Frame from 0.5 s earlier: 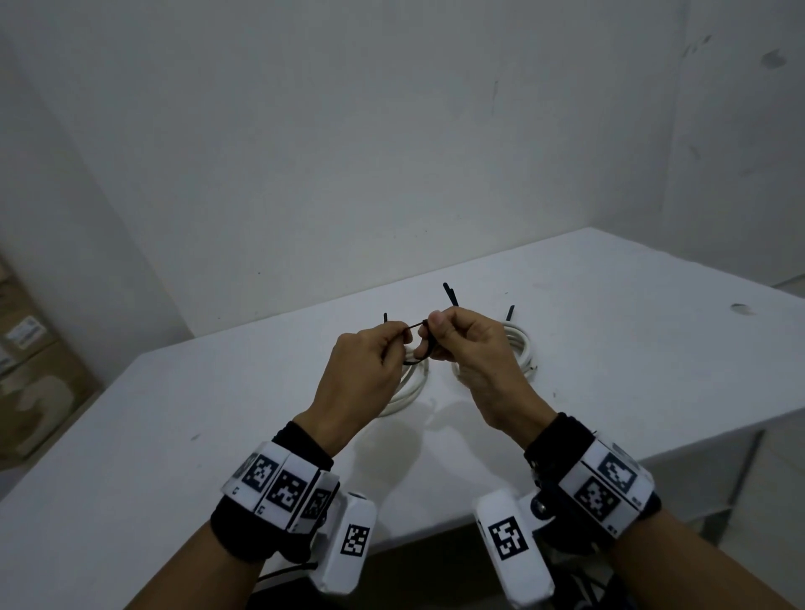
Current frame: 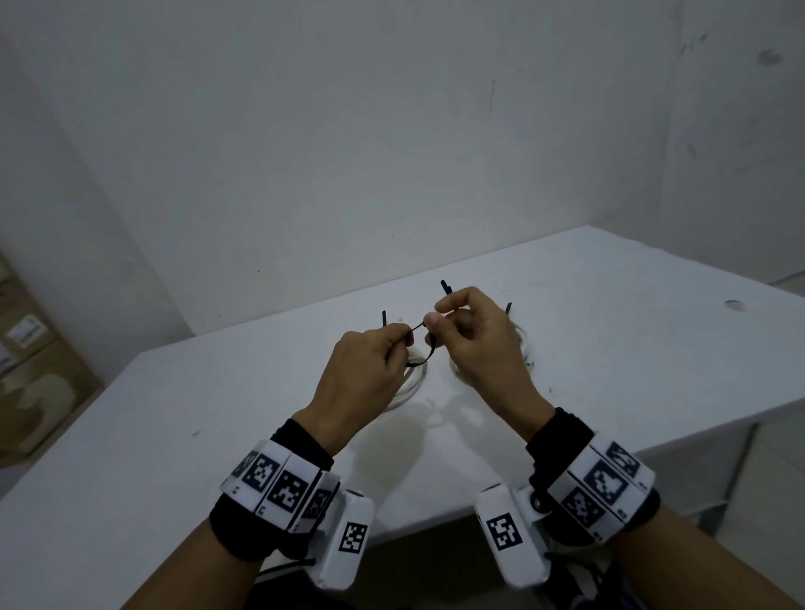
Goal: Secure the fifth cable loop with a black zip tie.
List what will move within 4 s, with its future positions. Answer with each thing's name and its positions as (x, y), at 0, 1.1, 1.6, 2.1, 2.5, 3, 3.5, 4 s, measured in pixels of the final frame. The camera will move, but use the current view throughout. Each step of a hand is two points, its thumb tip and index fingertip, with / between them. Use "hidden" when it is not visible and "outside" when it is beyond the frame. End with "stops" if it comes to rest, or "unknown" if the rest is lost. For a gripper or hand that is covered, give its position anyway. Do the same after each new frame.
coiled white cable: (396, 376) (402, 395) (412, 407) (416, 415) (382, 402) (392, 389) stops
black zip tie: (426, 342) (429, 353) (429, 355) (432, 325) (370, 310) (360, 300) (359, 306) (349, 309)
left hand: (398, 334)/(410, 348) (409, 333)/(430, 343) (434, 324)/(444, 334) (417, 350)/(420, 365) (367, 339)/(368, 348) (367, 334)/(370, 334) (366, 341)/(372, 344) (364, 343)/(364, 350)
right hand: (429, 312)/(434, 320) (423, 322)/(425, 329) (422, 316)/(442, 333) (434, 259)/(453, 283) (441, 329)/(437, 332) (414, 366)/(417, 372) (415, 364)/(431, 362) (408, 364)/(426, 352)

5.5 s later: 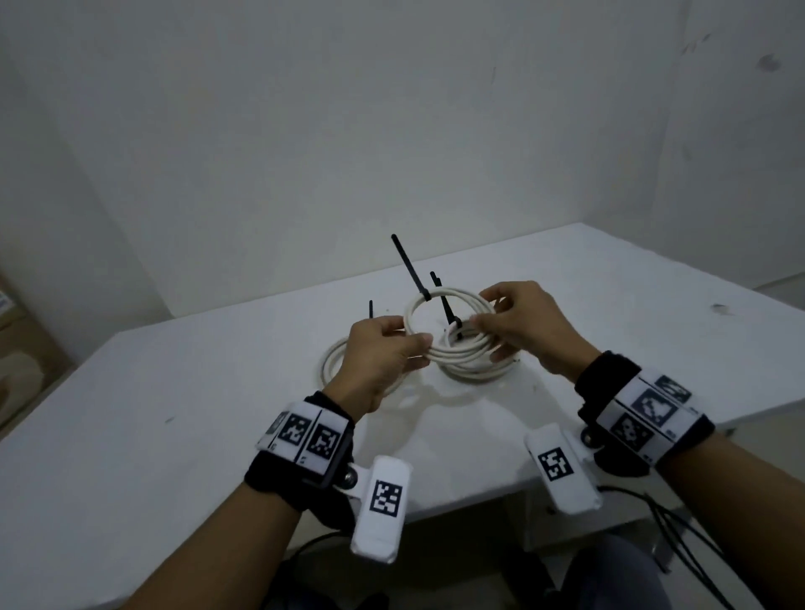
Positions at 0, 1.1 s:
coiled white cable: (452, 325) (480, 333)
black zip tie: (410, 267) (447, 292)
left hand: (430, 342)/(425, 331) (466, 322)/(446, 327)
right hand: (471, 320)/(474, 309) (489, 308)/(507, 296)

